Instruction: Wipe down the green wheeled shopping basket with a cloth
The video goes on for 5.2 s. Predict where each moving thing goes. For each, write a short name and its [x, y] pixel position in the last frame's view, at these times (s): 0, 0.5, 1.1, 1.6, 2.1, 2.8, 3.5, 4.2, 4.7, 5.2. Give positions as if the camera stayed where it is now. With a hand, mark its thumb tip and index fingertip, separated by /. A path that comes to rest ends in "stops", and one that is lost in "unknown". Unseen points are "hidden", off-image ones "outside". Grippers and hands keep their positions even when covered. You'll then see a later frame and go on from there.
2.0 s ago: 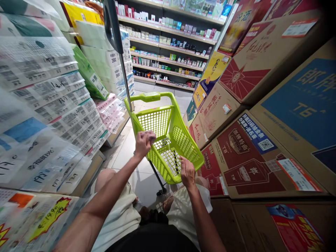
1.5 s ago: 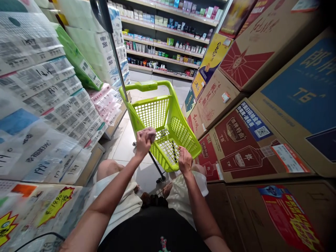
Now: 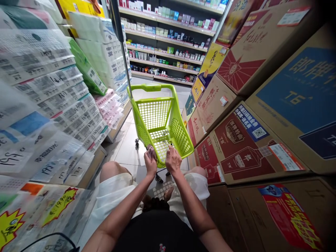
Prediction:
green wheeled shopping basket: [160, 130] [161, 127] [162, 124] [163, 124] [163, 124] [161, 126] [158, 126] [156, 129] [161, 129] [164, 130]
small pinkish cloth: [151, 151] [157, 160] [167, 157] [163, 165] [158, 153] [145, 139] [142, 126] [119, 127] [114, 116] [123, 114]
left hand: [152, 149]/[151, 146] [156, 160]/[155, 155] [163, 164]/[167, 158] [163, 165]/[161, 165] [157, 150]/[156, 148] [152, 140]/[150, 138] [147, 131]/[146, 128] [121, 127]/[119, 128] [117, 120]/[111, 115] [129, 120]/[128, 119]
right hand: [168, 149]/[167, 145] [180, 149]/[175, 145] [201, 152]/[190, 146] [200, 153]/[190, 149] [171, 151]/[165, 154] [177, 155]/[170, 160] [170, 143]/[171, 147] [172, 144]/[175, 147] [175, 139]/[174, 140] [175, 140]/[175, 142]

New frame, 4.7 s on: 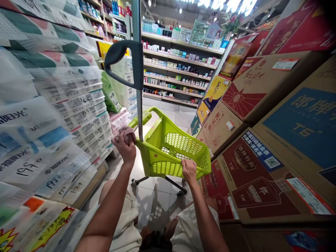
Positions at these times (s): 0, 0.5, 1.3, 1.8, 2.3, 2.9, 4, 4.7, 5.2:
green wheeled shopping basket: [169, 149] [172, 150] [175, 153] [177, 151] [181, 155] [182, 154] [182, 157] [180, 154] [176, 150]
small pinkish cloth: [128, 134] [136, 133] [140, 149] [150, 164] [148, 156] [146, 145] [139, 152] hidden hidden
left hand: [130, 138]/[125, 134] [141, 139]/[139, 138] [137, 145]/[138, 146] [149, 160]/[149, 164] unknown
right hand: [183, 161]/[182, 163] [183, 163]/[183, 165] [178, 161]/[178, 161] [182, 163]/[183, 163] [191, 164]/[188, 166] [165, 154]/[161, 156] [169, 161]/[167, 167] [176, 167]/[175, 174] [186, 165]/[185, 172]

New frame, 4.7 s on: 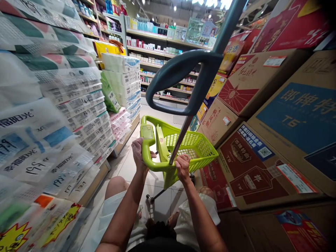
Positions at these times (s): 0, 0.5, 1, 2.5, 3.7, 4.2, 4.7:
green wheeled shopping basket: [180, 148] [176, 145] [174, 142] [175, 142] [181, 140] stops
small pinkish cloth: hidden hidden [140, 140] [148, 144] [151, 131] [145, 136] [146, 140]
right hand: [178, 161]/[176, 167] [187, 159]/[185, 165] [171, 176]/[170, 166] [188, 168]/[184, 165] [185, 156]/[189, 156] [185, 157]/[189, 156] [187, 160]/[190, 159]

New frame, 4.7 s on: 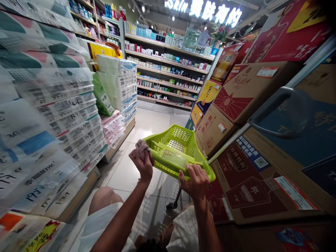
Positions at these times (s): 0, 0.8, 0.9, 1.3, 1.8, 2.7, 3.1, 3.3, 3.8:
green wheeled shopping basket: [175, 150] [174, 152] [174, 150] [173, 150] [174, 150] [173, 153] [170, 154] stops
small pinkish cloth: [138, 147] [141, 156] [142, 158] [144, 154] [149, 150] [150, 152] [149, 159] [147, 155] [146, 163]
right hand: [182, 170]/[185, 169] [191, 170]/[194, 169] [190, 167]/[193, 163] [170, 169]/[173, 159] [174, 175]/[177, 164] [186, 178]/[184, 172] [190, 175]/[187, 172] stops

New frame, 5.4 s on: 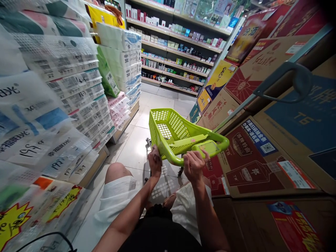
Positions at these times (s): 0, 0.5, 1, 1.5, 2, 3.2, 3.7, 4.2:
green wheeled shopping basket: [177, 136] [174, 133] [171, 131] [168, 133] [170, 133] [167, 134] stops
small pinkish cloth: hidden [161, 153] [162, 143] [170, 147] [168, 140] [144, 137] [125, 136] [147, 142]
right hand: [186, 155]/[184, 161] [186, 155]/[186, 155] [190, 156]/[189, 155] [195, 156]/[193, 157] [201, 148]/[201, 152] [187, 143]/[186, 146] [183, 143]/[182, 146] [189, 144]/[187, 145]

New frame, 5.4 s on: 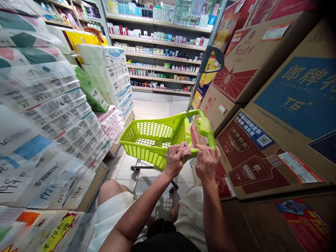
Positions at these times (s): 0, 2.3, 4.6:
small pinkish cloth: [183, 151] [128, 154] hidden
left hand: [173, 156]/[180, 147] [131, 146]/[128, 144] unknown
right hand: [201, 153]/[196, 148] [175, 156]/[173, 152] [186, 158]/[184, 153]

